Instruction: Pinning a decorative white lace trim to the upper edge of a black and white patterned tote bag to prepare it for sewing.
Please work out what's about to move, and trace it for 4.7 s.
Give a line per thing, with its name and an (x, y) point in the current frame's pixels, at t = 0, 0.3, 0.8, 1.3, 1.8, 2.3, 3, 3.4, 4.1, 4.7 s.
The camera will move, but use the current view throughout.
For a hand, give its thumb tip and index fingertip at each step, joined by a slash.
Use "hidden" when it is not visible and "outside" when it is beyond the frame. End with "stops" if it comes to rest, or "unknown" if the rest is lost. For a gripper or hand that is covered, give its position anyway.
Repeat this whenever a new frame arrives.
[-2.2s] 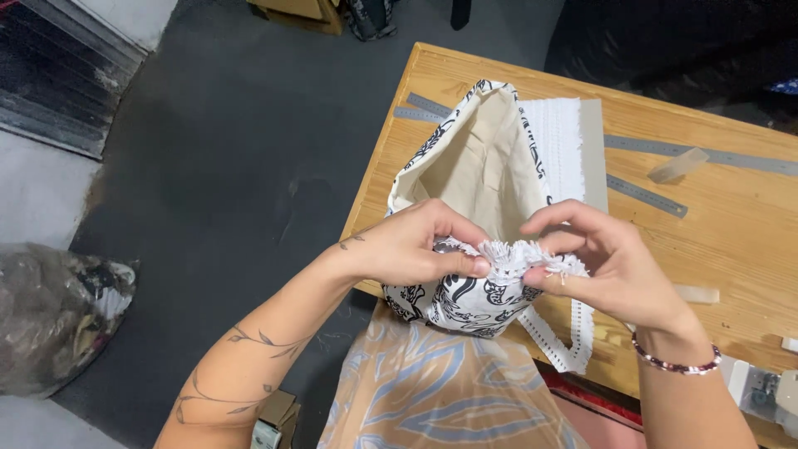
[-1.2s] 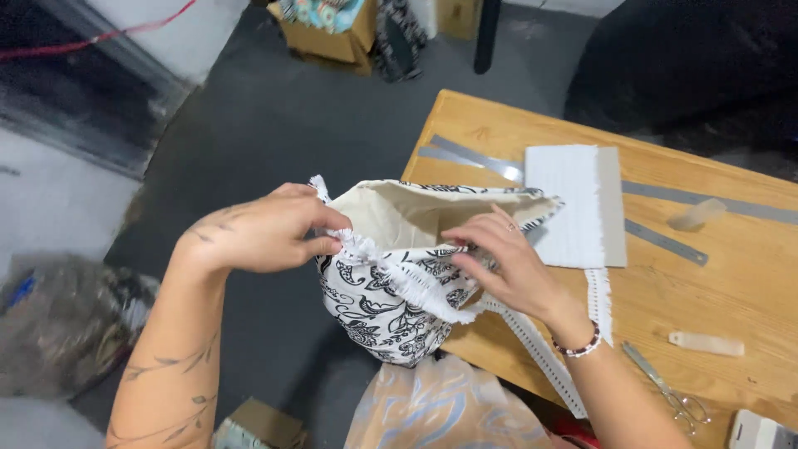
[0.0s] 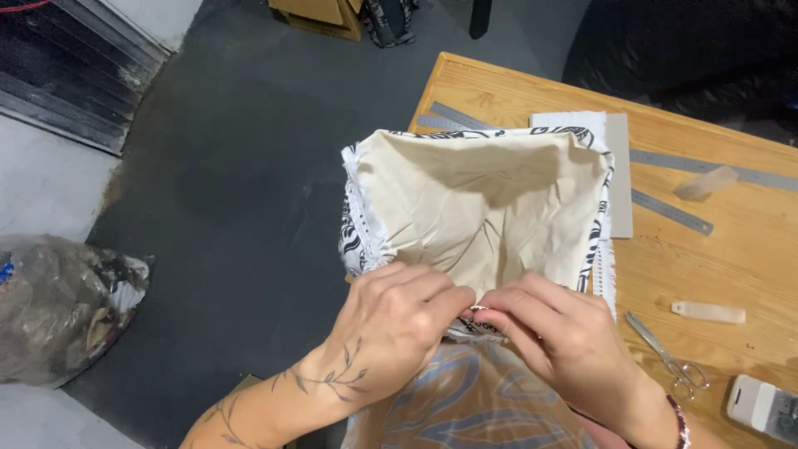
black and white patterned tote bag: (480, 224) (480, 227) (491, 226) (495, 218) (492, 213) (490, 213) (477, 209) (479, 206) (481, 221) (483, 214)
white fringed lace trim: (468, 334) (468, 336) (471, 322) (473, 314) (468, 311) (463, 308) (447, 290) (452, 276) (495, 264) (491, 246)
left hand: (443, 305)/(464, 305) (462, 303)/(469, 286) (450, 265)/(438, 278) (478, 266)/(460, 270) (461, 256)/(456, 256) (466, 267)/(440, 267) (388, 203)/(450, 210) (441, 233)/(446, 238) (486, 268)/(491, 258) (483, 242)/(495, 228)
right hand: (485, 318)/(481, 309) (485, 321)/(475, 306) (488, 289)/(486, 283) (493, 273)/(488, 273) (489, 275)/(486, 265) (485, 272)/(476, 265) (483, 258)/(476, 252) (486, 253)/(480, 246) (503, 258)/(486, 253) (502, 246)/(506, 241)

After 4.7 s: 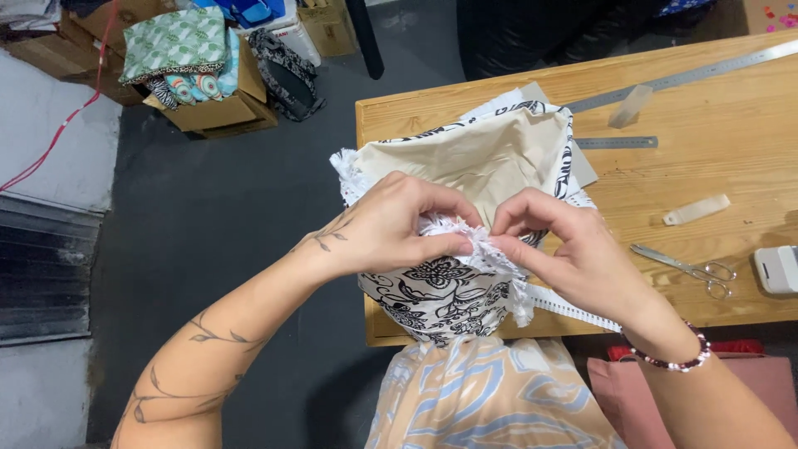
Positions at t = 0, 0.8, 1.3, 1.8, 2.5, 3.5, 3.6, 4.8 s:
white fringed lace trim: (484, 249) (477, 241) (452, 234) (457, 237) (455, 235) (455, 240) (455, 238) (446, 234)
left hand: (474, 250)/(479, 232) (467, 250)/(466, 239) (427, 251)/(426, 236) (440, 250)/(434, 249) (436, 253)/(433, 235) (441, 255)/(392, 263) (442, 256)/(416, 266) (423, 255)/(393, 262)
right hand: (494, 245)/(495, 238) (481, 255)/(493, 257) (480, 248)/(471, 239) (479, 257)/(473, 236) (477, 254)/(472, 241) (468, 249)/(500, 259) (470, 250)/(501, 258) (475, 252)/(473, 248)

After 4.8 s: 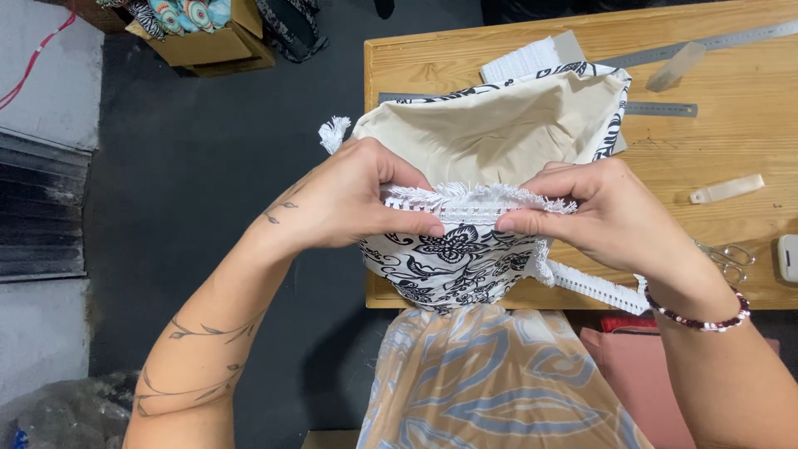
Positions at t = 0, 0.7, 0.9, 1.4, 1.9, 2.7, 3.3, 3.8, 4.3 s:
black and white patterned tote bag: (480, 187) (490, 178) (503, 187) (539, 168) (552, 167) (546, 168) (530, 175) stops
white fringed lace trim: (474, 206) (507, 208) (517, 202) (567, 171) (567, 167) (556, 177) (548, 173) (558, 171) (536, 177)
small sewing pin: hidden hidden hidden hidden (630, 156) (579, 190) (563, 207) (559, 198) (549, 196)
left hand: (447, 230)/(411, 235) (504, 225)/(495, 227) (505, 229)/(491, 221) (548, 185)/(533, 194) (554, 183)/(521, 201) (537, 201)/(528, 198) (533, 198)/(521, 198) (532, 187)/(513, 201) (515, 199)/(508, 204)
right hand: (504, 228)/(500, 223) (510, 233)/(495, 221) (523, 223)/(519, 204) (657, 159)/(660, 150) (630, 146)/(631, 150) (590, 189)/(589, 197) (561, 201)/(574, 195) (557, 202)/(563, 196) (553, 196)/(554, 190)

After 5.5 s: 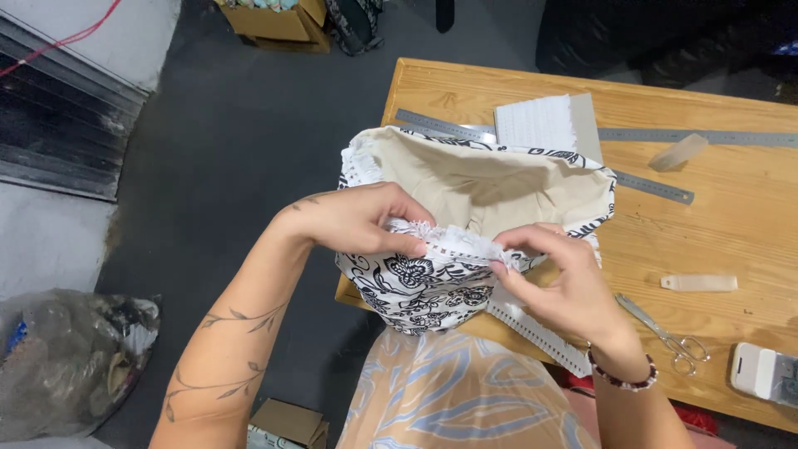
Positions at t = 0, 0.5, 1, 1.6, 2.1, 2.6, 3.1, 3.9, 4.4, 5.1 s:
black and white patterned tote bag: (461, 227) (456, 233) (450, 240) (437, 251) (453, 253) (458, 249) (461, 245) (462, 249) (470, 254) (461, 255)
white fringed lace trim: (461, 249) (443, 255) (463, 299) (472, 358) (464, 367) (473, 361) (472, 358) (454, 356) (462, 356) (435, 325)
left hand: (426, 254)/(422, 263) (401, 256)/(412, 261) (412, 276)/(433, 281) (442, 313)/(443, 306) (437, 318)/(448, 327) (447, 319)/(453, 320) (462, 316)/(469, 313) (436, 312)/(443, 288) (472, 292)/(466, 297) (392, 290)/(382, 284)
right hand: (500, 268)/(490, 243) (487, 251)/(463, 237) (492, 320)/(490, 312) (482, 297)/(479, 297) (486, 324)/(474, 320) (485, 318)/(484, 309) (479, 331)/(475, 312) (485, 298)/(480, 290) (497, 287)/(487, 285) (485, 284)/(477, 285)

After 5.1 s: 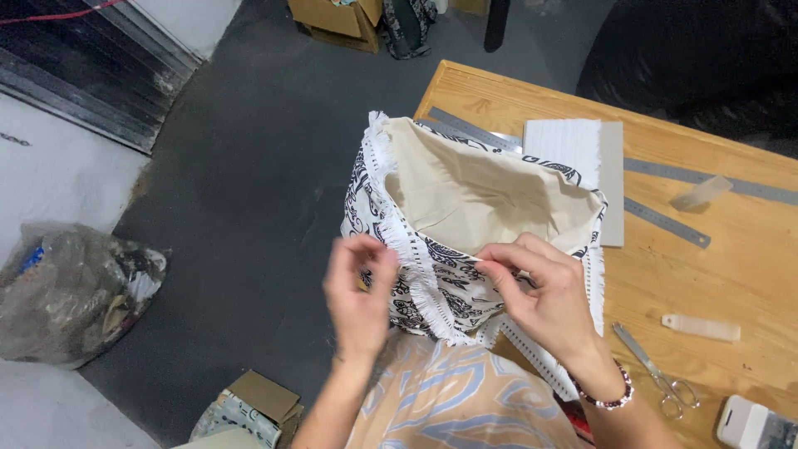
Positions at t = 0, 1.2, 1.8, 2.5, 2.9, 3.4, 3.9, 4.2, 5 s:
white fringed lace trim: (426, 293) (501, 272) (507, 270) (483, 252) (476, 256) (472, 255) (510, 255) (511, 251) (515, 265)
left hand: (392, 250)/(383, 245) (496, 305)/(514, 235) (486, 265)/(488, 235) (454, 267)/(464, 245) (435, 268)/(443, 242) (434, 266)/(443, 243) (494, 266)/(495, 250) (496, 263)/(492, 254) (503, 245)/(499, 244)
right hand: (481, 263)/(473, 261) (505, 280)/(486, 266) (474, 293)/(498, 252) (491, 269)/(491, 256) (487, 281)/(486, 266) (491, 285)/(490, 271) (501, 282)/(500, 266) (503, 276)/(503, 254) (636, 252)/(642, 252)

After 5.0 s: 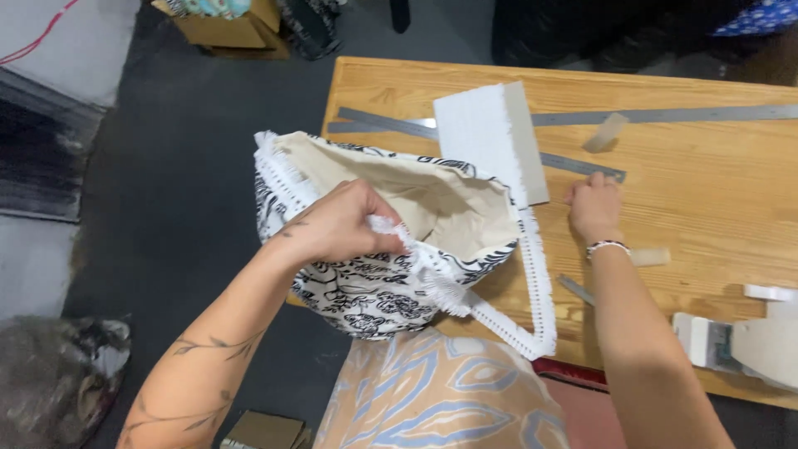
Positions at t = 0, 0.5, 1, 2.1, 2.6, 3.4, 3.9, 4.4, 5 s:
white fringed lace trim: (424, 259) (423, 257) (415, 254) (403, 254) (408, 245) (414, 255) (424, 271) (424, 275) (418, 267)
small sewing pin: hidden (420, 326) (429, 256) (413, 278) (414, 268) (425, 270) (429, 288) (432, 295) hidden
left hand: (406, 243)/(404, 242) (410, 253)/(406, 233) (400, 275)/(403, 258) (396, 273)/(386, 274) (389, 249)/(380, 251) (402, 266)/(415, 256) (417, 283)/(428, 278) (420, 292)/(433, 283) (377, 284)/(391, 266)
right hand: (568, 199)/(573, 198) (443, 331)/(448, 329) (435, 258)/(439, 259) (410, 283)/(414, 273) (414, 271)/(417, 264) (424, 274)/(426, 267) (430, 299)/(437, 289) (432, 305)/(439, 293) (441, 305)/(450, 248)

